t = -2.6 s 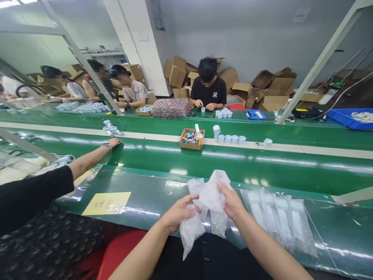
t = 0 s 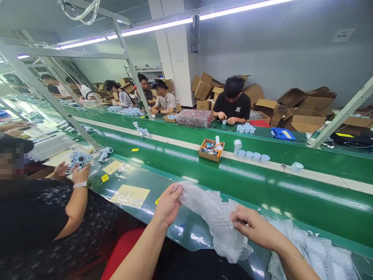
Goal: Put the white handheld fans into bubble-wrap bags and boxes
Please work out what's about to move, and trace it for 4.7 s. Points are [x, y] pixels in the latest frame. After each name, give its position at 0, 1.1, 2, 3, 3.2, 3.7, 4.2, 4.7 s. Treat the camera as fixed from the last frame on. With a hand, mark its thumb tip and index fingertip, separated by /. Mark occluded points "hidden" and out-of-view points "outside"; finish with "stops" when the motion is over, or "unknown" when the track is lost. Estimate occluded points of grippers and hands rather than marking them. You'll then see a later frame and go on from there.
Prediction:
bunch of bubble-wrap bags: [214, 218] [257, 207] [216, 214] [272, 221] [282, 233] [210, 194] [207, 204] [248, 216]
bubble-wrap bag: [213, 198] [213, 198] [213, 198] [213, 198] [229, 217] [248, 200] [231, 192] [263, 199]
left hand: [184, 188]/[182, 186] [211, 213]/[206, 213] [211, 211]/[206, 202] [222, 209]/[217, 207] [229, 247]/[224, 229] [223, 197]/[218, 187] [212, 203]/[207, 193] [243, 189]/[235, 186]
right hand: [236, 218]/[235, 222] [274, 193]/[271, 182] [230, 197]/[223, 200] [290, 202]/[288, 192] [298, 215]/[288, 210] [226, 215]/[223, 202] unknown

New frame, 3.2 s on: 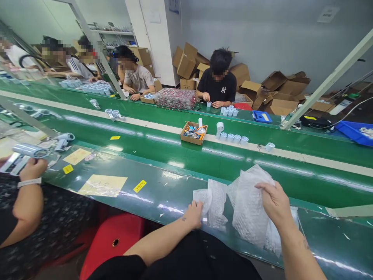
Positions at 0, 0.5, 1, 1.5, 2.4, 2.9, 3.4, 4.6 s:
bunch of bubble-wrap bags: [251, 204] [187, 181] [180, 192] [228, 195] [238, 202] [183, 205] [174, 199] [195, 202]
bubble-wrap bag: [202, 201] [205, 201] [192, 185] [234, 186] [240, 198] [184, 206] [175, 201] [187, 199]
yellow tag: [140, 186] [140, 186] [140, 186] [140, 186] [140, 186] [140, 186] [139, 187] [151, 190]
left hand: [206, 220]/[203, 206] [198, 181]/[195, 171] [187, 188]/[183, 178] [219, 171]/[212, 169] [220, 186]/[215, 183] [185, 208]/[179, 198] [136, 188]/[136, 186] [149, 193]/[148, 196]
right hand: [265, 189]/[257, 186] [201, 197]/[200, 185] unknown

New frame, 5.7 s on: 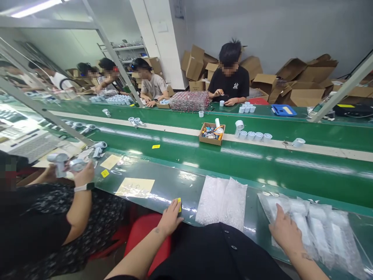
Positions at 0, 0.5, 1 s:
yellow tag: [179, 205] [180, 190] hidden
white fan in bubble-wrap bag: [273, 212] [243, 193] [232, 199]
left hand: [178, 217]/[181, 203] [175, 191]/[176, 195] [179, 279]/outside
right hand: [275, 222]/[278, 206] [251, 207]/[256, 194] [241, 210]/[236, 201]

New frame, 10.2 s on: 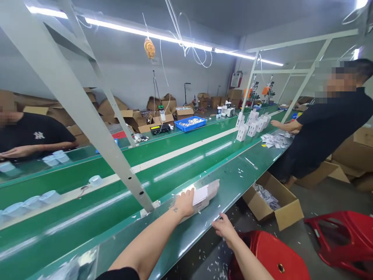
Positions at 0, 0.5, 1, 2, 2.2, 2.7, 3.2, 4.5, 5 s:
stack of flat white boxes: [199, 198] [207, 174] [212, 169] [224, 162] [223, 161] [220, 163] stops
flat white fan box: hidden [207, 188] [209, 186] [222, 183] [222, 182] [221, 181] [220, 181] [202, 186] [189, 193]
white pen: [251, 163] [251, 163] [251, 163] [250, 163] [246, 160] [223, 169] [225, 173] [232, 170] [228, 170]
left hand: [193, 210]/[195, 188] [204, 185]/[204, 182] [200, 198]/[198, 205] [216, 183]/[213, 187] [213, 182]/[212, 186] [211, 179]/[210, 181] [211, 179]/[210, 182] [195, 185]/[192, 188] [215, 184]/[214, 188]
right hand: [213, 219]/[217, 211] [209, 185]/[211, 175] [211, 186]/[205, 176] [246, 159]/[246, 159] [243, 156]/[241, 154] [218, 172]/[217, 176] [217, 176]/[219, 178] [225, 173]/[227, 176] [221, 173]/[222, 175]

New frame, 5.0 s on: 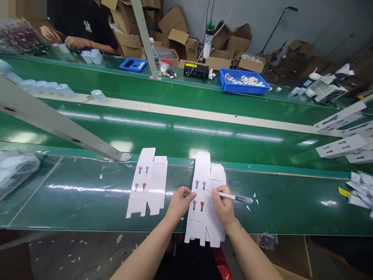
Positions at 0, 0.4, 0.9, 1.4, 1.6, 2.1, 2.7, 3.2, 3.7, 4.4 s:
flat white fan box: [207, 201] [207, 201] [207, 201] [197, 197] [154, 188] [145, 184] stops
flat white fan box: hidden hidden hidden hidden [208, 196] [208, 196] [208, 196] [148, 185] [143, 184] [143, 184]
white pen: [231, 196] [225, 199] [222, 228] [232, 221] [239, 199] [228, 193] [214, 228] [232, 196] [230, 197] [214, 221]
left hand: [198, 194]/[192, 197] [197, 191]/[192, 195] [198, 190]/[192, 193] [189, 188]/[185, 190] [150, 178]/[146, 180] [199, 193]/[194, 197] [195, 192]/[190, 196] [142, 176]/[137, 178] [195, 193]/[189, 198] [193, 193]/[187, 197]
right hand: [215, 190]/[216, 194] [211, 193]/[212, 196] [206, 221]/[207, 225] [215, 212]/[215, 217] [221, 191]/[221, 193] [215, 188]/[216, 194] [200, 220]/[201, 225] [217, 189]/[218, 191] [214, 191]/[215, 192] [200, 216]/[201, 219]

